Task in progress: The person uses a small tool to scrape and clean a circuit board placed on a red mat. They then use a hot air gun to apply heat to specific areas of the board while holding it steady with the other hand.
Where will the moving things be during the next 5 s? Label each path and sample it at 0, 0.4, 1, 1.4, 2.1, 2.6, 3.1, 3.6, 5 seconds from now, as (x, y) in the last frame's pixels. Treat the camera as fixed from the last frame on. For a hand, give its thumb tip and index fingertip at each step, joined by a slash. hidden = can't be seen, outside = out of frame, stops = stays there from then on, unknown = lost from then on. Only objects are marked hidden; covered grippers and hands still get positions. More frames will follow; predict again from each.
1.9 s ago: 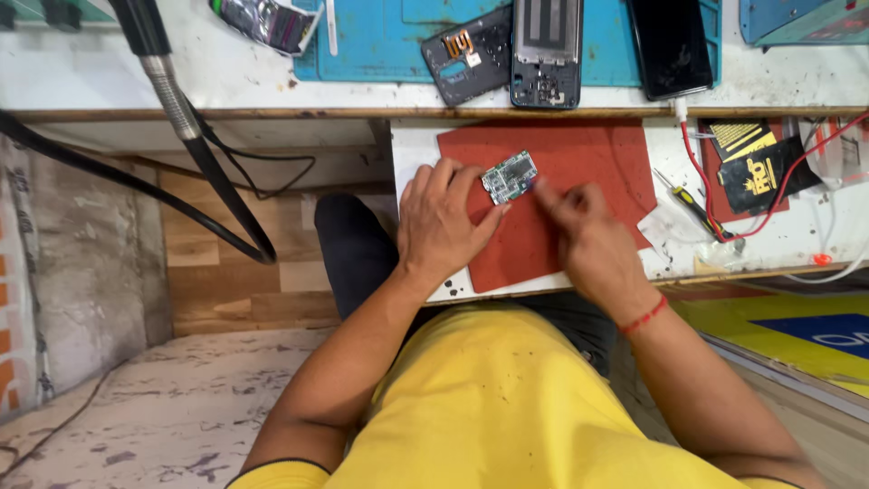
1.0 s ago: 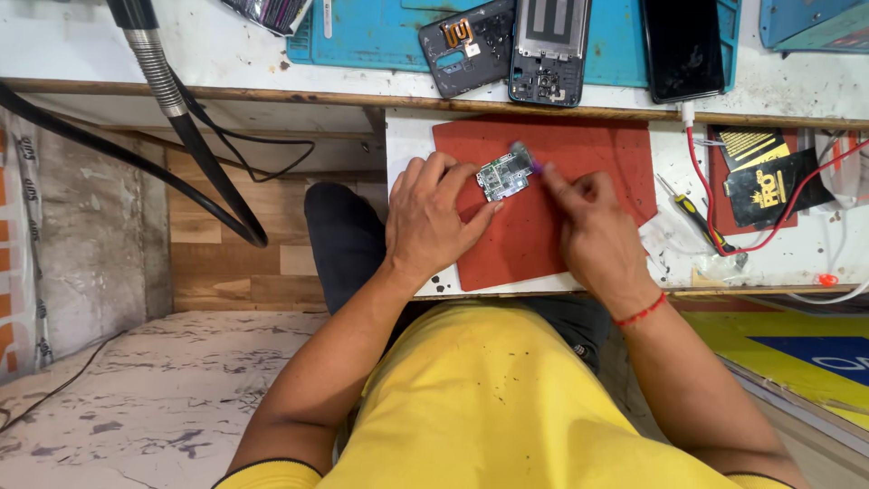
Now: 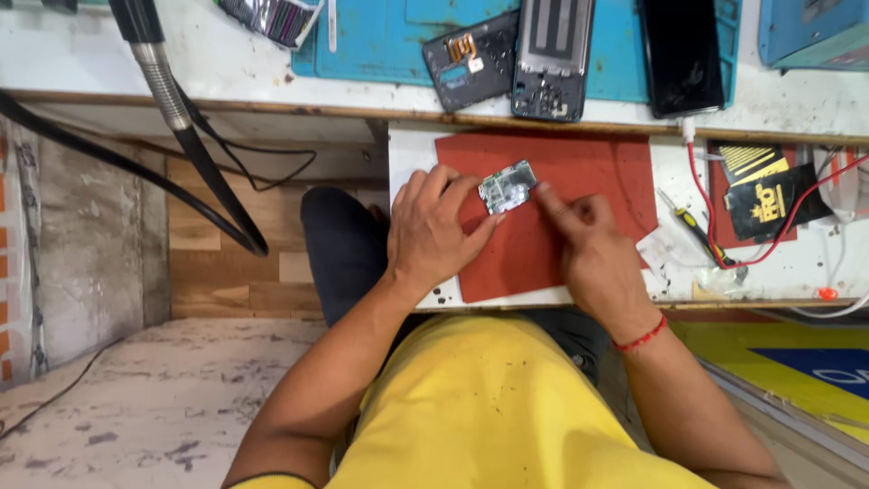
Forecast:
small green phone circuit board: (508, 187) (512, 176) (510, 190) (525, 203) (509, 186) (519, 149) (518, 183) stops
small purple-handled cleaning brush: (532, 183) (504, 192) (536, 174) (541, 222) (518, 200) (511, 164) (529, 175) (542, 175) (541, 180)
left hand: (495, 219)/(478, 184) (498, 210)/(482, 171) (502, 220)/(484, 185) (514, 236)/(494, 190) (499, 215)/(479, 176) (498, 196)/(477, 148) (509, 218)/(490, 179) (512, 214)/(491, 174) (511, 221)/(490, 183)
right hand: (577, 237)/(544, 190) (560, 245)/(520, 201) (574, 224)/(550, 183) (551, 210)/(516, 170) (559, 242)/(525, 201) (559, 222)/(524, 182) (572, 233)/(537, 188) (580, 229)/(544, 185) (576, 241)/(537, 201)

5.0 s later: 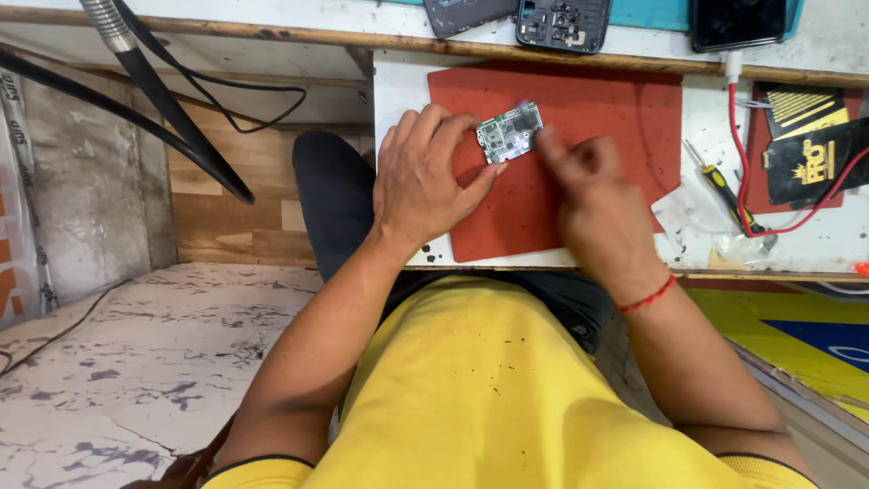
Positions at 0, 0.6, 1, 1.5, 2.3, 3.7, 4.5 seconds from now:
small green phone circuit board: (509, 132) (515, 136) (508, 129) (513, 131) (514, 136) (519, 132) (532, 125)
small purple-handled cleaning brush: (535, 126) (503, 162) (527, 125) (512, 140) (539, 133) (530, 144) (527, 130)
left hand: (498, 171)/(475, 127) (496, 166)/(477, 107) (491, 174)/(470, 133) (496, 177)/(475, 133) (498, 170)/(478, 127) (498, 168)/(482, 124) outside/(759, 404)
right hand: (571, 196)/(529, 150) (556, 198)/(511, 149) (573, 194)/(534, 144) (558, 194)/(523, 147) (574, 196)/(545, 144) (574, 184)/(534, 133) (567, 191)/(530, 139)

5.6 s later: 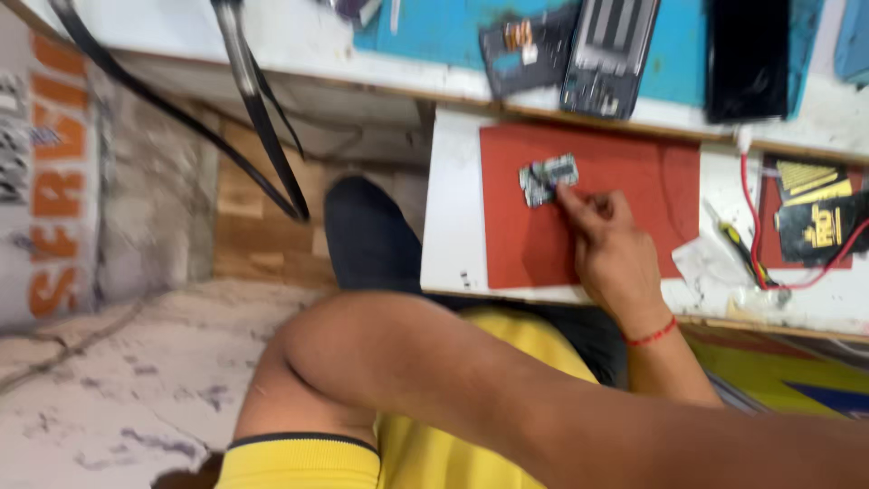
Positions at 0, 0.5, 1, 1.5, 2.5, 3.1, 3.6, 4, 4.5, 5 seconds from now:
small green phone circuit board: (549, 179) (546, 190) (546, 187) (544, 192) (543, 191) (534, 194) (539, 194) stops
small purple-handled cleaning brush: (549, 183) (546, 192) (538, 205) (550, 189) (529, 181) (557, 189) (526, 199) (568, 174) (545, 199) (556, 207)
left hand: outside/(708, 444) (538, 230)/(520, 178) (528, 221)/(514, 181) (523, 222)/(510, 180) (523, 222)/(508, 160) (525, 224)/(512, 182) (523, 219)/(506, 185) (525, 220)/(510, 181) (528, 225)/(514, 189) (532, 223)/(514, 183)
right hand: (581, 224)/(560, 189) (582, 241)/(556, 197) (582, 255)/(547, 210) (594, 234)/(561, 191) (574, 247)/(544, 193) (585, 247)/(560, 195) (563, 254)/(534, 210) (600, 228)/(576, 180) (583, 263)/(549, 213) (587, 261)/(562, 209)

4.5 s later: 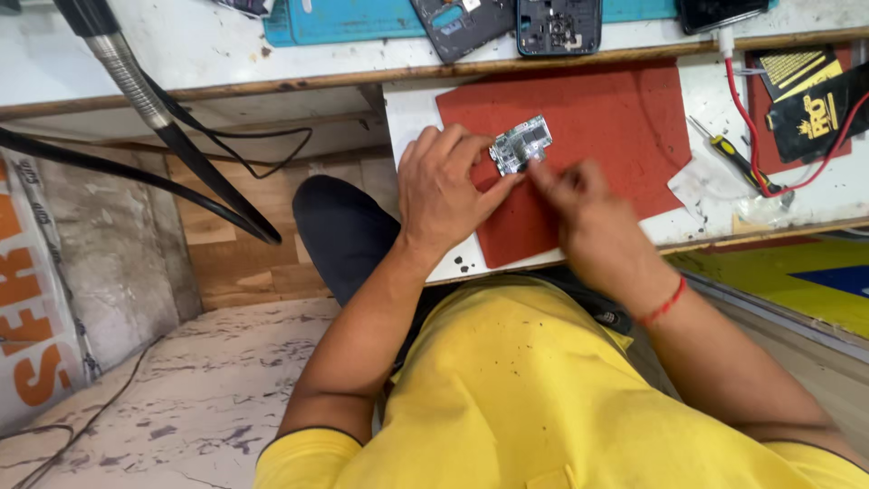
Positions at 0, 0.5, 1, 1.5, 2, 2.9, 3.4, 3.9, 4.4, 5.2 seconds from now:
small green phone circuit board: (520, 145) (520, 149) (521, 150) (521, 151) (513, 149) (518, 154) (514, 149) (517, 144) (515, 172) (515, 168)
small purple-handled cleaning brush: (525, 155) (540, 160) (531, 165) (542, 118) (541, 119) (539, 138) (525, 137) (532, 149) (552, 166) (493, 163)
left hand: (514, 186)/(492, 151) (517, 183)/(490, 145) (519, 185)/(493, 143) (517, 188)/(488, 146) (513, 190)/(484, 152) (514, 187)/(487, 148) (515, 190)/(487, 150) (516, 186)/(488, 155) (500, 198)/(489, 157) (498, 204)/(488, 152)
right hand: (577, 213)/(533, 168) (582, 211)/(546, 162) (585, 200)/(540, 170) (594, 150)/(559, 119) (596, 160)/(555, 120) (588, 175)/(548, 142) (578, 177)/(538, 142) (584, 195)/(546, 149) (614, 194)/(564, 162) (566, 200)/(517, 171)

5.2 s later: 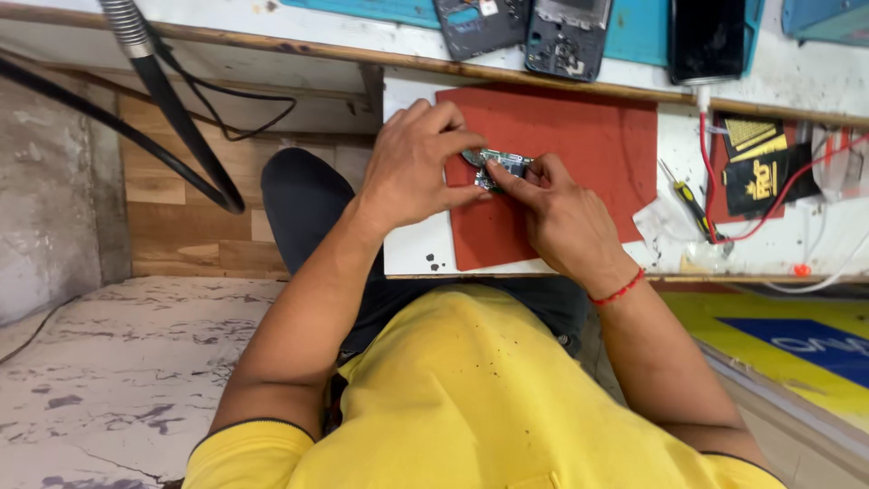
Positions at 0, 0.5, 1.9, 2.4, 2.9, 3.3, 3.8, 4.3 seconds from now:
small green phone circuit board: (504, 170) (504, 170) (508, 158) (512, 158) (509, 164) (514, 155) (507, 162) (507, 161)
small purple-handled cleaning brush: (479, 162) (514, 174) (512, 175) (504, 186) (497, 166) (493, 158) (516, 151) (522, 162)
left hand: (482, 203)/(480, 150) (489, 197)/(473, 156) (496, 202)/(476, 162) (502, 199)/(478, 160) (496, 207)/(475, 156) stops
right hand: (544, 208)/(502, 174) (550, 229)/(521, 177) (555, 220)/(521, 177) (551, 241)/(512, 195) (543, 224)/(512, 176) (543, 218)/(507, 170) (549, 206)/(525, 160) (558, 214)/(528, 165)

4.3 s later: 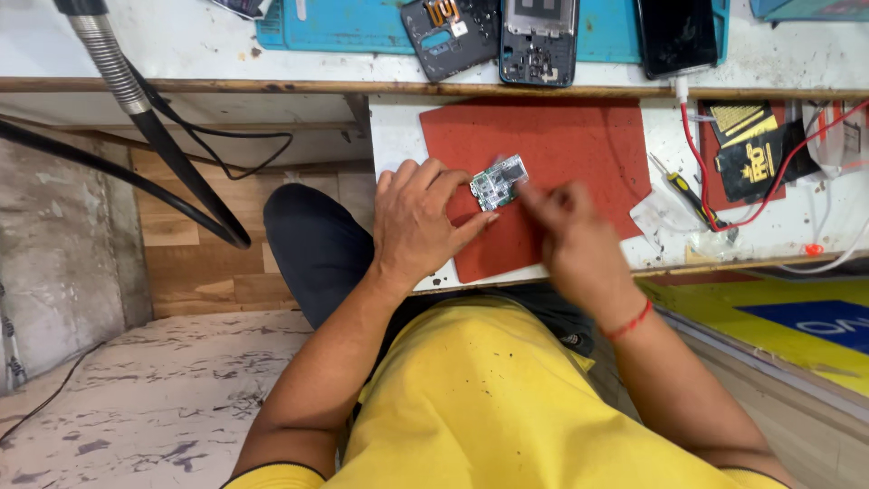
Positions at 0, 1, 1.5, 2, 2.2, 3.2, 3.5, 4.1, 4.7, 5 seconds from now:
small purple-handled cleaning brush: (513, 183) (502, 203) (493, 203) (495, 208) (497, 204) (506, 176) (499, 197) (489, 196) (520, 172) (497, 204)
left hand: (491, 224)/(469, 188) (492, 227)/(471, 189) (489, 224)/(470, 187) (489, 221)/(468, 183) (492, 225)/(468, 179) (483, 220)/(463, 175) (488, 226)/(467, 182) (485, 220)/(471, 177) (493, 214)/(479, 172) (493, 216)/(481, 173)
right hand: (553, 231)/(519, 186) (545, 241)/(511, 204) (542, 251)/(503, 209) (543, 255)/(507, 212) (544, 247)/(511, 205) (549, 221)/(518, 184) (545, 239)/(504, 200) (544, 234)/(512, 197) (560, 220)/(530, 178) (555, 231)/(518, 196)

